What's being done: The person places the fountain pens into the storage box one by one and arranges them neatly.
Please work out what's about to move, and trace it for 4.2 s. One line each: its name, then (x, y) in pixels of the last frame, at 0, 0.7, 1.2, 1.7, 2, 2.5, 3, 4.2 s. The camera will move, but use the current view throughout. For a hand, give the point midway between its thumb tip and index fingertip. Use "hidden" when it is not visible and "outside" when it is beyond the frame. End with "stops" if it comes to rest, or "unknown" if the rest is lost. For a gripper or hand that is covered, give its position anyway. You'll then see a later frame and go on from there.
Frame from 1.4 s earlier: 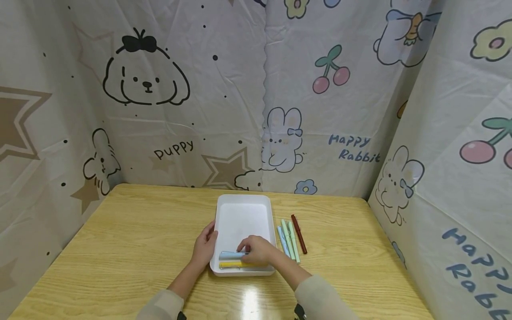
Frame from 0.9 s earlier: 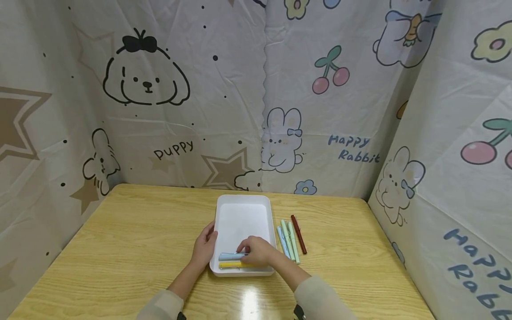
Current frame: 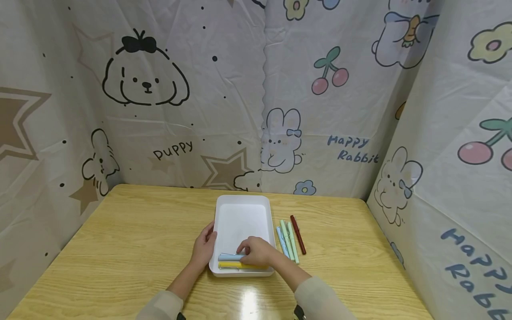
right hand: (240, 254) (242, 248) (246, 242) (250, 237) (254, 233) (264, 227) (277, 222) (297, 226)

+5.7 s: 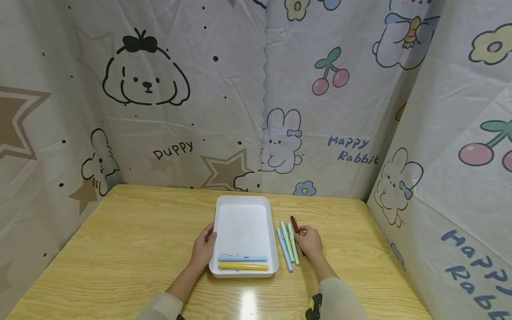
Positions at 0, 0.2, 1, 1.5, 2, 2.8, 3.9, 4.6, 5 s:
right hand: (296, 229) (296, 230) (299, 231) (299, 229) (298, 227) (295, 226) (287, 226) (281, 227) (280, 227)

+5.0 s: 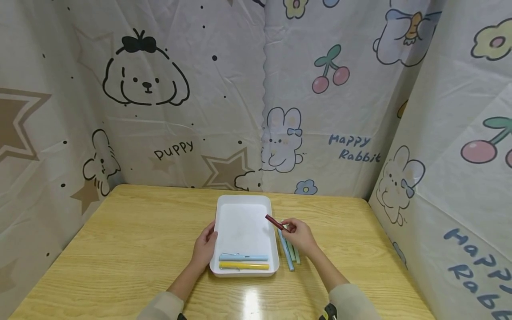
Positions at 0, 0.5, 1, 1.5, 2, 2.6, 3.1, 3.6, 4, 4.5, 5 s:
dark red fountain pen: (282, 228) (278, 228) (274, 230) (269, 232) (266, 234) (262, 237) (260, 239) (255, 240) (252, 244) (249, 250) (248, 250)
right hand: (281, 226) (277, 226) (272, 228) (269, 231) (266, 232) (261, 235) (259, 237) (255, 239) (251, 242) (247, 248) (246, 248)

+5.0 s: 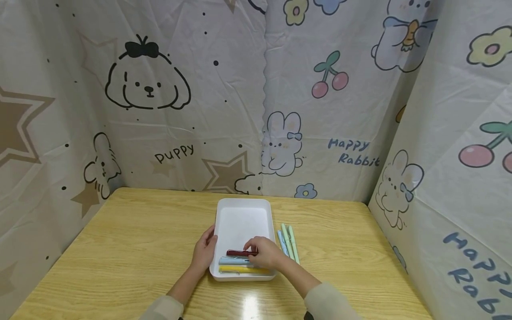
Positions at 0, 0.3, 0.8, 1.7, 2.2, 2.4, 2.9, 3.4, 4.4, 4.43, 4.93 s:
right hand: (246, 252) (246, 251) (244, 250) (242, 253) (242, 252) (242, 252) (245, 246) (251, 239) (267, 230) (267, 230) (276, 229)

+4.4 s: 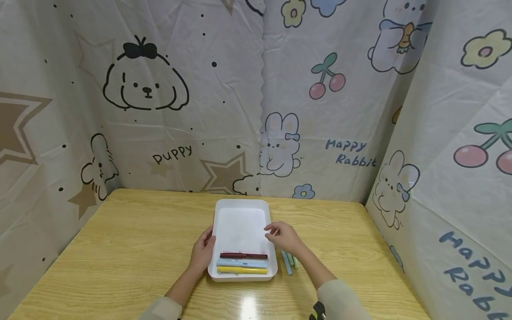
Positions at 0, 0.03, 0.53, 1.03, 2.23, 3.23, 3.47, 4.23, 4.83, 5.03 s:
light green fountain pen: (296, 262) (296, 262) (296, 262) (296, 262) (296, 262) (297, 250) stops
right hand: (265, 231) (265, 231) (274, 230) (282, 232) (291, 235) (290, 237) (290, 237) stops

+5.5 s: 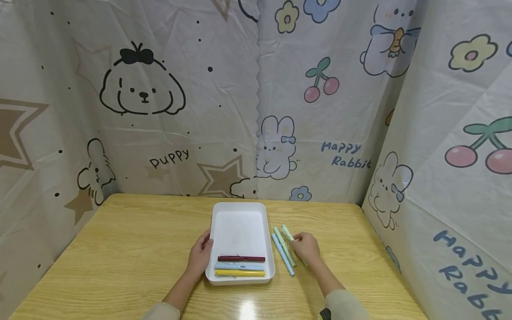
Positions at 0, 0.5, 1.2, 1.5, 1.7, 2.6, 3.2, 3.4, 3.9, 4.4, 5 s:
light green fountain pen: (294, 242) (292, 240) (290, 239) (289, 238) (288, 237) (287, 236) (283, 237) (282, 237) (280, 236) (278, 236) (275, 237)
right hand: (291, 239) (290, 237) (288, 236) (286, 236) (285, 235) (284, 234) (280, 235) (279, 235) (278, 235) (276, 235) (272, 234)

